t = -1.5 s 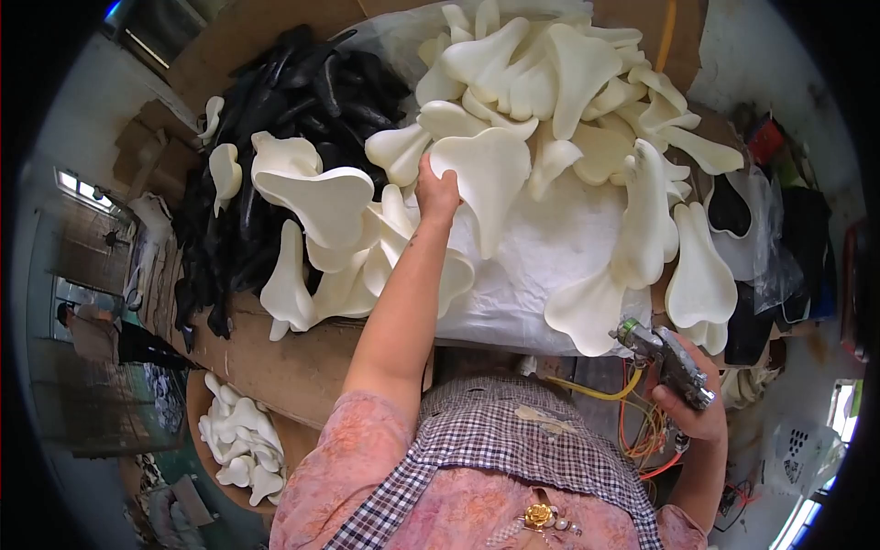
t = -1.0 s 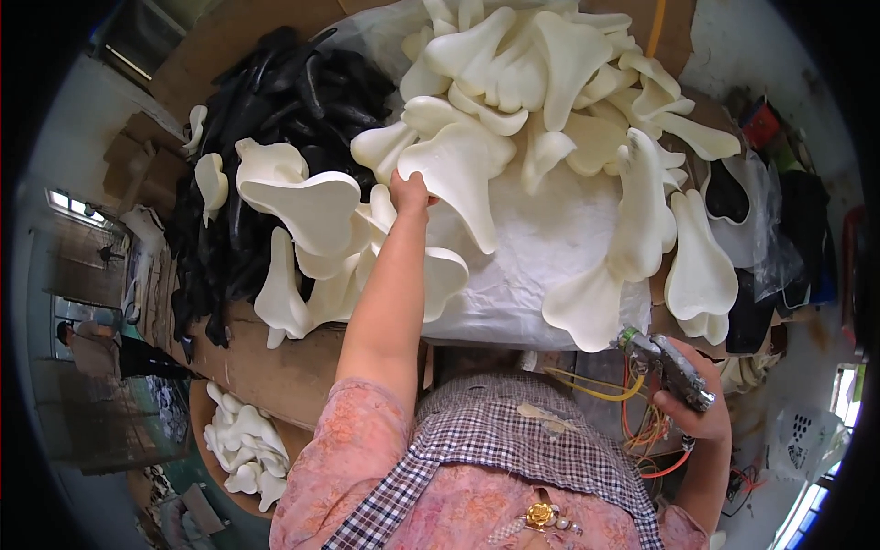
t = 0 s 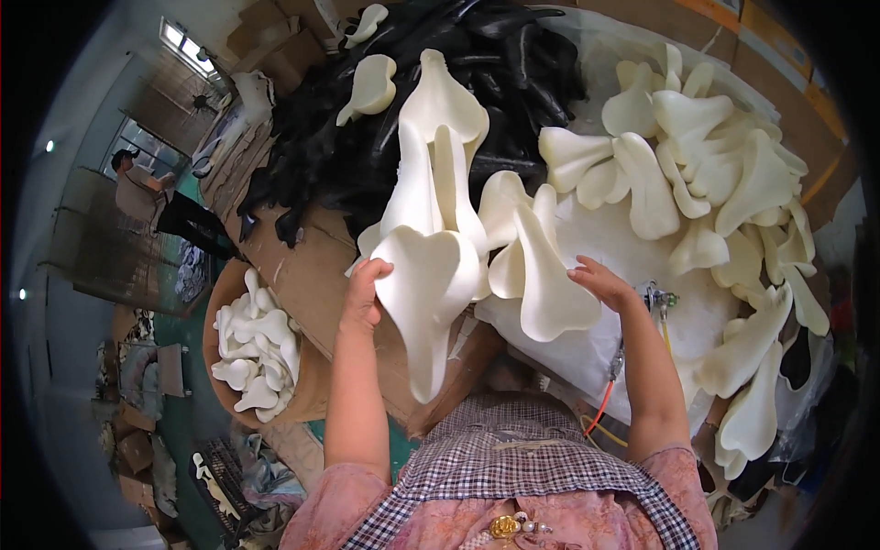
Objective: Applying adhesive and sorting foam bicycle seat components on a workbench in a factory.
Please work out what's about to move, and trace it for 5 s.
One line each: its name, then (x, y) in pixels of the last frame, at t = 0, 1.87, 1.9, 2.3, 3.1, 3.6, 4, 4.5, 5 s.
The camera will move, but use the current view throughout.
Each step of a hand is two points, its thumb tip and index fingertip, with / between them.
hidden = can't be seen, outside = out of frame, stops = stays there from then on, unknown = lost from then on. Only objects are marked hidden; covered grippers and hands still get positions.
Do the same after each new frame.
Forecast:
white foam saddle pad: (370, 87) (370, 87) (370, 87) (370, 87) (253, 197) hidden hidden hidden hidden
white foam saddle pad: (367, 23) (367, 23) (367, 23) (367, 23) (367, 23) (367, 23) (370, 25) (385, 12) (504, 97)
white foam saddle pad: (443, 107) (443, 107) (443, 107) (443, 107) (337, 149) hidden hidden hidden hidden
left hand: (388, 264)/(398, 254) (160, 361)/(158, 363) (162, 368)/(160, 369) (311, 213)/(302, 207) (239, 240)/(250, 229) (277, 416)/(286, 415) (309, 364)/(316, 366) (360, 313)/(367, 316) (370, 257)/(395, 269)
right hand: (568, 272)/(580, 258) (219, 281)/(224, 238) (226, 285)/(226, 241) (523, 115)/(537, 120) (356, 148)/(363, 136) (292, 119)/(298, 109) (381, 20)/(390, 23) (402, 14)/(402, 17) (560, 137)/(549, 136)

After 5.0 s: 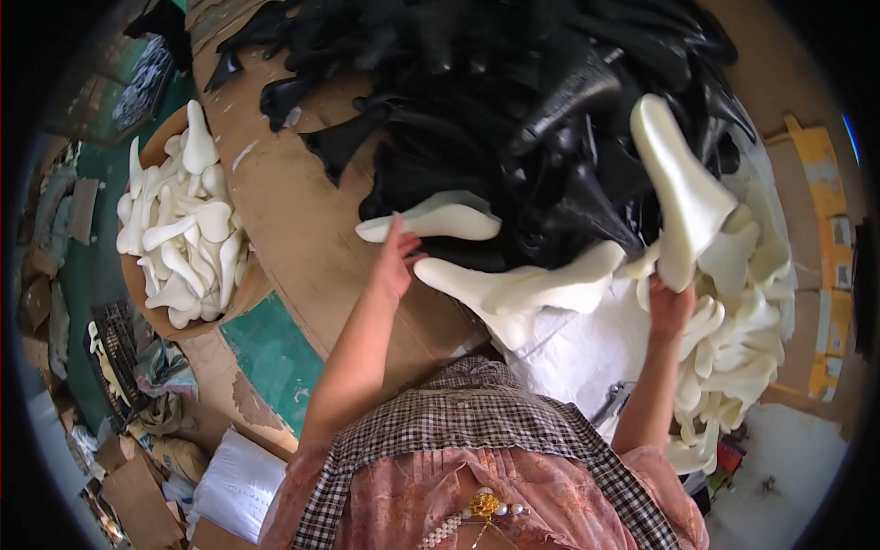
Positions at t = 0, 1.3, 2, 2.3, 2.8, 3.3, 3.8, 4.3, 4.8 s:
metal adhesive spray gun: (615, 401) (615, 401) (615, 401) (628, 399) (635, 404) stops
white foam saddle pad: (683, 192) (642, 295) hidden hidden hidden hidden hidden hidden hidden
white foam saddle pad: (437, 220) (426, 377) hidden hidden hidden hidden hidden hidden hidden
white foam saddle pad: (484, 296) (450, 297) hidden hidden hidden hidden hidden hidden hidden
white foam saddle pad: (575, 282) (557, 316) hidden hidden hidden hidden hidden hidden hidden
white foam saddle pad: hidden hidden hidden (690, 330) (690, 330) (681, 314) (603, 387) (572, 367) (572, 367)
white foam saddle pad: hidden hidden hidden (668, 255) (668, 255) (668, 255) (675, 256) (668, 287) (654, 282)
left hand: (396, 217)/(413, 235) (415, 341)/(436, 310) (271, 383)/(286, 384) (254, 301)/(260, 298) (648, 295)/(642, 282) (640, 326)/(643, 321) (666, 252)/(640, 227) (642, 270)/(640, 258) (615, 276)/(610, 253)
right hand: (685, 266)/(676, 249) (606, 358)/(614, 328) (460, 300)/(456, 304) (588, 386)/(613, 382) (665, 386)/(689, 385) (699, 333)/(722, 320) (677, 391)/(686, 371) (687, 376)/(693, 371) (599, 414)/(619, 406)

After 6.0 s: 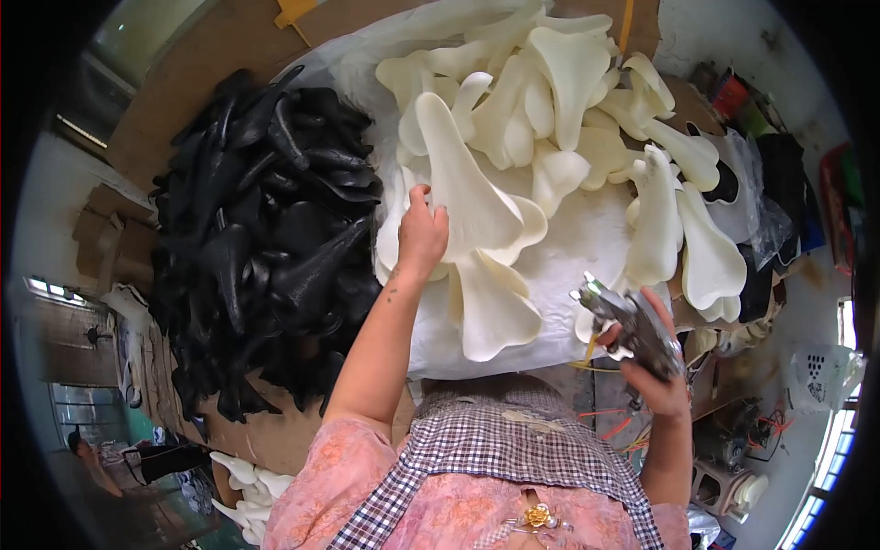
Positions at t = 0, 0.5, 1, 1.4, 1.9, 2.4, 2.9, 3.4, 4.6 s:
metal adhesive spray gun: (633, 327) (674, 415) (706, 458) (685, 498) (662, 501) (660, 487) (656, 469) (622, 426) (611, 418)
white foam saddle pad: (465, 186) (478, 233) (508, 273) (495, 277) (384, 327) (484, 323) (364, 350) hidden hidden
white foam saddle pad: hidden hidden hidden hidden hidden hidden (466, 337) (449, 363) (436, 285)
left hand: (441, 208)/(425, 188) (448, 248)/(439, 220) (474, 279)/(466, 250) (463, 288)/(454, 258) (372, 337)/(371, 322) (466, 329)/(466, 317) (358, 360)/(345, 333) (467, 322)/(460, 300) (418, 292)/(411, 278)
right hand: (625, 365)/(642, 291) (651, 438)/(673, 375) (684, 472)/(707, 416) (669, 510)/(687, 460) (650, 506)/(668, 462) (649, 494)/(666, 444) (642, 472)/(661, 415) (620, 436)/(627, 390) (612, 444)/(620, 381)

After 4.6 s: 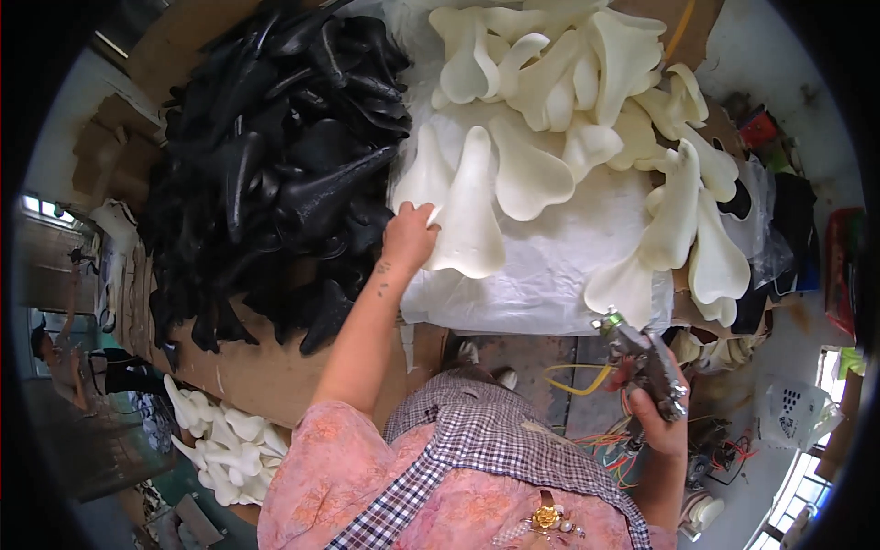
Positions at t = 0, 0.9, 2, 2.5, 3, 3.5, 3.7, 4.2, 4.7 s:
metal adhesive spray gun: (643, 362) (616, 290) (718, 286) (700, 292) (706, 375) (664, 363) (691, 337) (690, 347) (713, 343)
white foam saddle pad: (619, 289) (619, 289) (619, 289) (619, 289) (625, 293) (485, 178) (473, 197) (358, 180) (367, 172)
white foam saddle pad: (467, 213) (342, 215) (416, 207) stops
white foam saddle pad: (528, 175) (528, 175) (525, 182) (401, 169) (336, 159) stops
white foam saddle pad: (674, 209) (674, 209) (674, 209) (674, 209) (674, 209) (674, 209) (674, 209) (674, 209) (629, 195)
left hand: (434, 228)/(430, 213) (333, 241)/(325, 228) (488, 211)/(482, 199) (358, 221)/(353, 213) (600, 283)/(598, 258) (452, 202)/(441, 175) (443, 217)/(433, 195) (381, 129)/(349, 108) (616, 196)/(623, 184)
right hand: (633, 396)/(641, 337) (594, 321)/(601, 266) (713, 312)/(708, 265) (697, 313)/(693, 269) (698, 395)/(706, 356) (651, 393)/(658, 339) (679, 371)/(685, 314) (679, 369)/(688, 327) (705, 354)/(707, 327)

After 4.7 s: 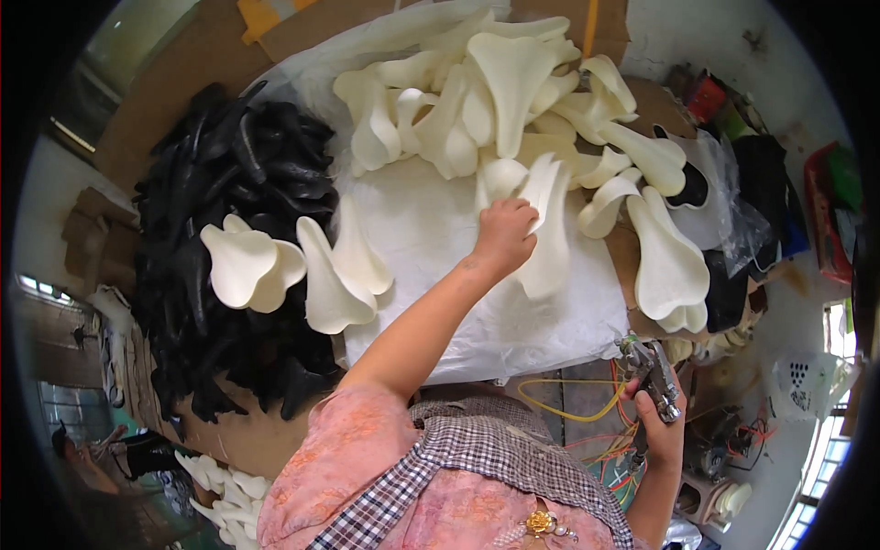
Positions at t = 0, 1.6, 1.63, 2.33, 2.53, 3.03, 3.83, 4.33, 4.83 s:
metal adhesive spray gun: (653, 377) (615, 282) (614, 285) (617, 228) (589, 206) (500, 174) (539, 193) (537, 220) (568, 219)
white foam saddle pad: (543, 227) (309, 240) (298, 240) (239, 248) stops
white foam saddle pad: hidden hidden hidden (365, 241) (361, 249) (369, 259) stops
white foam saddle pad: (373, 124) (373, 124) (373, 124) (373, 124) (373, 124) (382, 119) (330, 143) (332, 239) (332, 239)
white foam saddle pad: hidden hidden hidden hidden hidden hidden (362, 103) (362, 103) (386, 103)
left hand: (527, 233)/(534, 218) (287, 272)/(279, 259) (281, 274)/(272, 262) (345, 268)/(335, 256) (345, 270)/(337, 265) (372, 152)/(361, 143) (303, 165)/(299, 162) (361, 152)/(343, 130) (369, 106)/(373, 102)
right hand: (639, 394)/(648, 357) (605, 319)/(598, 254) (605, 321)/(595, 259) (616, 270)/(594, 214) (587, 241)/(575, 187) (484, 208)/(499, 161) (525, 238)/(538, 181) (524, 250)/(529, 200) (561, 252)/(567, 199)

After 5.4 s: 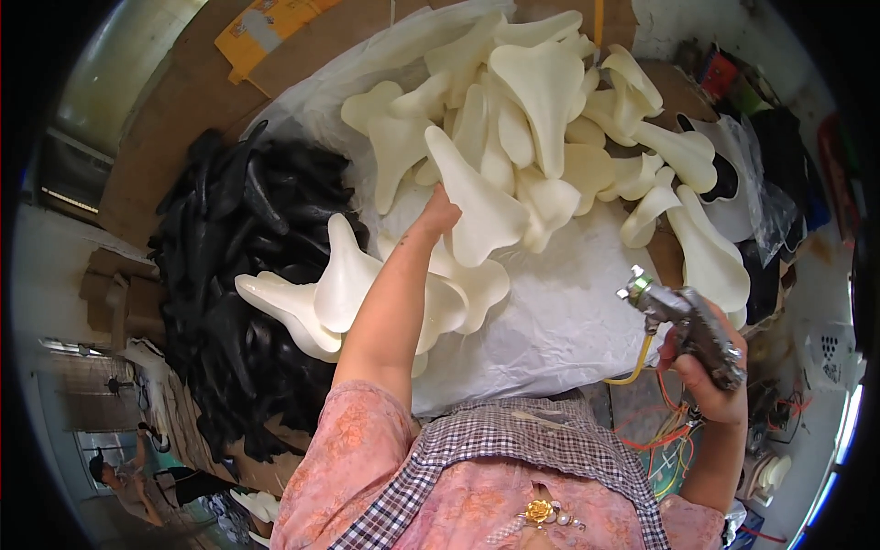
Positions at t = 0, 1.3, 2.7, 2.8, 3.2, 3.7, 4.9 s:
metal adhesive spray gun: (687, 326) (559, 210) (583, 206) (605, 203) (617, 208) (537, 146) (568, 201)
white foam saddle pad: (477, 206) (308, 233) stops
white foam saddle pad: (392, 144) (386, 142) (326, 176) (364, 162) (456, 211) (456, 228) (456, 228)
left hand: (458, 210)/(456, 181) (359, 142)/(348, 123) (290, 175)/(291, 166) (328, 157)/(330, 147) (418, 200)/(412, 208) (335, 123)/(328, 130) (339, 142)/(341, 125)
right hand: (675, 366)/(679, 302) (556, 248)/(551, 190) (589, 245)/(572, 189) (607, 239)/(591, 184) (621, 239)/(606, 188) (528, 182)/(528, 134) (563, 225)/(561, 185)

